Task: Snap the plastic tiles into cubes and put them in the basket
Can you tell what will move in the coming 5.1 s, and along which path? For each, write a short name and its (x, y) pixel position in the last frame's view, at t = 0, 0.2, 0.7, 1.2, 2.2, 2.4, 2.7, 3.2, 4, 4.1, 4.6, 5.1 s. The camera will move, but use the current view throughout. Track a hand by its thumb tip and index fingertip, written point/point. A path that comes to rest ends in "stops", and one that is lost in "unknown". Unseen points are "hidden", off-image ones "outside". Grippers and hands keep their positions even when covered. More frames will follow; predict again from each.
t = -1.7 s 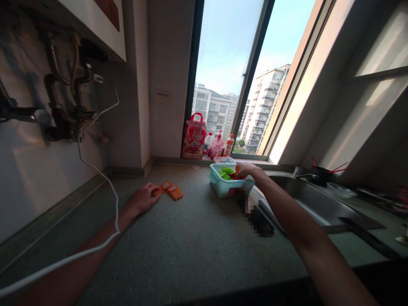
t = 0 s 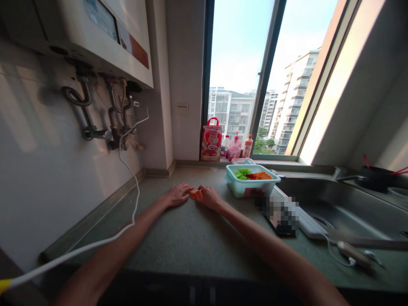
orange open-centered tile: hidden hidden hidden (197, 205) (195, 194) (193, 198) (192, 198) (191, 199) (193, 197) (194, 198) (194, 195) (202, 206)
solid orange square tile: (197, 195) (203, 204) (208, 204) (208, 208) (199, 214) (199, 214) (199, 214) (199, 214) (198, 217) (199, 216) (210, 208) (211, 204)
orange plastic tile: hidden hidden hidden (213, 196) (207, 205) (211, 203) (217, 200) (210, 201) (199, 212) (200, 212) (212, 204) (214, 202)
orange plastic tile: hidden hidden hidden hidden hidden hidden hidden hidden (185, 200) (183, 202) (192, 197) (200, 207)
left hand: (189, 196)/(194, 189) (198, 204)/(202, 198) (203, 204)/(206, 200) (195, 201)/(198, 198) (194, 193)/(196, 194) (192, 192)/(195, 193) (191, 192)/(192, 194) (193, 195)/(191, 197) (193, 191)/(191, 192) (191, 195)/(187, 193) (197, 198)/(195, 193) (200, 209)/(201, 194)
right hand: (197, 199)/(198, 192) (208, 207)/(206, 200) (209, 210)/(205, 195) (214, 201)/(211, 194) (210, 211)/(206, 206) (213, 209)/(212, 205) (221, 197)/(215, 196) (211, 205)/(208, 200) (199, 223)/(198, 215) (200, 222)/(198, 214) (211, 214)/(207, 207) (211, 210)/(209, 202)

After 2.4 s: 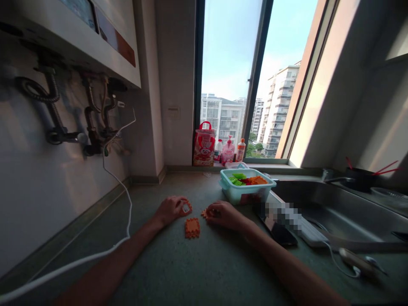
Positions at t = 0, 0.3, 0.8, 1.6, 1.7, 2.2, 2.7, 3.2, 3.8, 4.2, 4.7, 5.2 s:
orange open-centered tile: (186, 208) (184, 209) (184, 211) (186, 208) (187, 209) (187, 206) (196, 218) (202, 221) (204, 220) (224, 192) (251, 173) (252, 177)
solid orange square tile: (192, 228) (192, 228) (192, 228) (192, 232) (192, 231) (205, 220) (206, 216) (205, 221) (205, 221) (224, 193) (252, 174) (253, 178)
orange plastic tile: (207, 214) (213, 211) (205, 212) (192, 227) (194, 227) (207, 216) (209, 213) (207, 219) (207, 219) (226, 191) (252, 172) (254, 177)
orange plastic tile: hidden hidden hidden (177, 212) (174, 214) (185, 207) (194, 219) (199, 222) (202, 222) (221, 192) (249, 174) (251, 178)
left hand: (185, 202)/(188, 202) (183, 202)/(184, 204) (186, 206)/(183, 207) (185, 201)/(183, 202) (184, 206)/(179, 203) (190, 209)/(187, 203) (194, 222)/(195, 204) (198, 232)/(203, 205) (188, 215)/(190, 199) (184, 202)/(184, 195) (184, 202)/(183, 199) (183, 202)/(183, 202)
right hand: (208, 220)/(207, 216) (217, 206)/(210, 205) (206, 216)/(202, 211) (193, 239)/(191, 229) (194, 238)/(191, 229) (206, 227)/(201, 219) (206, 222)/(204, 213) (202, 229)/(199, 218) (204, 233)/(199, 220) (223, 199)/(221, 189) (250, 175)/(252, 172) (247, 170)/(249, 167)

